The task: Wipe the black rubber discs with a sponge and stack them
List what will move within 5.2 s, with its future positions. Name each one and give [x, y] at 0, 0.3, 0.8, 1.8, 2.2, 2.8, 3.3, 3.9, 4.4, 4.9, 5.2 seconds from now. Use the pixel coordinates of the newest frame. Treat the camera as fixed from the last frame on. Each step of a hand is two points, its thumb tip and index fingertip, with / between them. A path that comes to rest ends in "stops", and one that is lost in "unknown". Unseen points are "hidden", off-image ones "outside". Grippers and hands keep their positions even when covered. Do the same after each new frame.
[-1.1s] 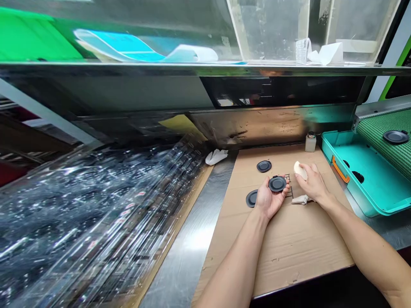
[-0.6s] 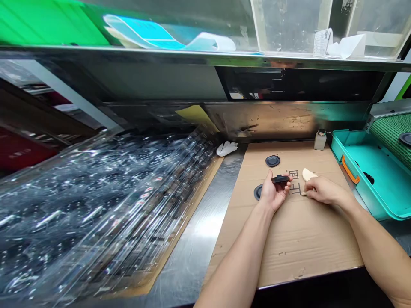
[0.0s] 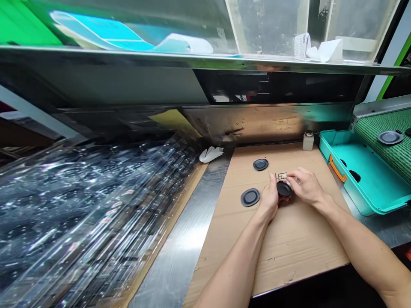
black rubber disc: [284, 189] [287, 191] [281, 186] [276, 185] [281, 182] [284, 185] [261, 165] [263, 165] [261, 163] stops
black rubber disc: [390, 137] [390, 137] [390, 137] [312, 166] [315, 168] [313, 167] [317, 167] [311, 166] [277, 176] [265, 175] [277, 182]
crumpled white cloth: [283, 178] [284, 180] [306, 200] [306, 200] [306, 200] [306, 200] [306, 200] [306, 200] [306, 200] [291, 188] [283, 178]
left hand: [275, 171]/[288, 182] [279, 172]/[289, 186] [277, 171]/[283, 180] [269, 175]/[281, 175] [293, 183]/[276, 170] [299, 189]/[284, 174] [268, 168]/[263, 166] [266, 161]/[260, 154] [270, 172]/[277, 170] [261, 172]/[271, 169] [274, 173]/[282, 175]
right hand: [289, 179]/[286, 181] [288, 179]/[285, 181] [305, 164]/[305, 165] [308, 162]/[310, 152] [313, 167]/[316, 158] [311, 166]/[313, 157] [314, 166]/[311, 163] [308, 162]/[309, 159] [294, 167]/[294, 182] [292, 185]/[293, 188] [284, 179]/[282, 178]

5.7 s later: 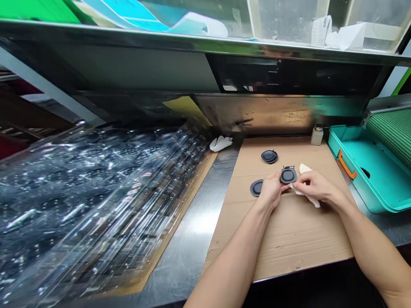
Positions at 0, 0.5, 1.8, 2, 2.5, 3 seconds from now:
black rubber disc: [288, 175] [285, 177] [279, 171] [289, 170] [281, 176] [285, 177]
cream half-round sponge: [304, 169] [304, 169] [286, 170] [285, 175] [300, 168] [295, 173]
crumpled white cloth: [308, 196] [312, 208] stops
left hand: [283, 169]/[289, 173] [282, 173]/[289, 171] [276, 166]/[289, 163] [279, 167]/[290, 164] [273, 170]/[286, 168] [279, 168]/[290, 167]
right hand: [293, 179]/[298, 188] [290, 180]/[287, 178] [282, 182]/[282, 177] [287, 178]/[287, 173] [295, 174]/[299, 161] [289, 183]/[291, 169]

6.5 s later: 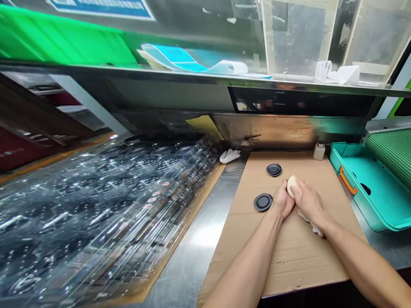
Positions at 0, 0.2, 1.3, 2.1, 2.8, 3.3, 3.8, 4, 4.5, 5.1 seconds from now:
black rubber disc: [288, 189] [288, 189] [290, 187] [288, 186] [286, 185] [290, 186] [291, 187] [292, 187] [292, 188] [298, 194]
cream half-round sponge: [293, 186] [293, 188] [296, 187] [308, 182] [313, 183] [317, 186] [317, 186] [317, 186] hidden hidden
crumpled white cloth: [312, 225] [312, 225] [312, 225] [312, 225] [312, 225] [325, 148] [323, 143] [324, 142] [301, 179] hidden
left hand: [286, 178]/[298, 178] [287, 179]/[298, 177] [287, 180]/[298, 179] [280, 178]/[295, 179] [277, 173]/[291, 175] [283, 175]/[293, 178] [287, 177]/[295, 178] [288, 177]/[296, 177] [284, 175]/[298, 182] [294, 178]/[301, 198]
right hand: [296, 184]/[300, 174] [297, 184]/[301, 174] [301, 186]/[298, 181] [308, 180]/[309, 176] [310, 187]/[311, 183] [324, 148]/[325, 145] [321, 143]/[322, 143] [324, 144]/[323, 143] [298, 173]/[298, 176] [301, 187]/[301, 189]

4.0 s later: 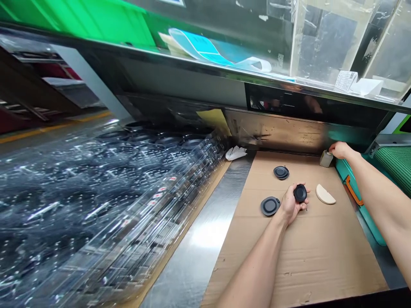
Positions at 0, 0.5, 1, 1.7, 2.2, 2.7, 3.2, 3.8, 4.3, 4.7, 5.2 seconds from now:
black rubber disc: [300, 193] [300, 194] [306, 201] [308, 204] [308, 203] [296, 195] [299, 197] [306, 203] [295, 192] [293, 191] [302, 192]
cream half-round sponge: [325, 195] hidden hidden hidden hidden hidden hidden hidden [321, 187] [301, 189] [322, 184]
crumpled white cloth: [331, 151] [310, 186] hidden hidden hidden [322, 186] [310, 191] [310, 196] [332, 217] stops
left hand: [297, 183]/[304, 184] [292, 180]/[306, 189] [303, 184]/[308, 206] [306, 185]/[309, 206] [305, 186]/[309, 206] [289, 186]/[305, 191] [292, 184]/[307, 192] [302, 184]/[311, 201] [291, 185]/[302, 186] [293, 184]/[303, 181] [297, 185]/[310, 185]
right hand: [331, 152]/[329, 151] [308, 180]/[306, 182] [308, 194]/[307, 196] [309, 194]/[308, 196] [310, 194]/[308, 196] [318, 183]/[314, 184] [307, 190]/[305, 191] [311, 194]/[308, 197] [320, 193]/[319, 186] [299, 197]/[297, 196] [319, 187]/[321, 184]

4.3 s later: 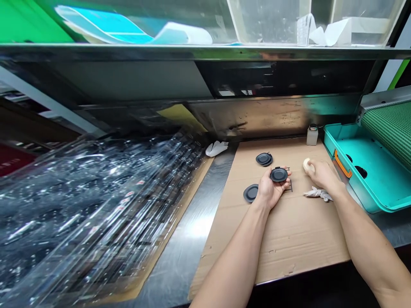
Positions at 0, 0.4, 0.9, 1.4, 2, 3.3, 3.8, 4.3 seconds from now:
black rubber disc: [278, 175] [276, 174] [283, 173] [288, 171] [289, 178] hidden hidden hidden
cream half-round sponge: [308, 165] [283, 171] [309, 163] stops
left hand: [273, 168]/[285, 167] [275, 167]/[286, 162] [277, 167]/[291, 165] [302, 178]/[280, 158] [291, 175]/[285, 174] unknown
right hand: [306, 171]/[306, 165] [282, 179]/[281, 178] [307, 166]/[310, 162] [307, 166]/[310, 161] [308, 166]/[310, 161] [403, 250]/[410, 242] outside outside

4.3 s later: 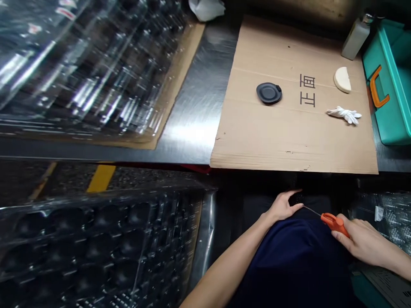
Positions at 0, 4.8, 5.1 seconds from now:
black rubber disc: hidden outside [359, 70]
orange air blow gun: [335, 224] outside outside
left hand: [303, 206]/[303, 190] outside outside/[401, 49]

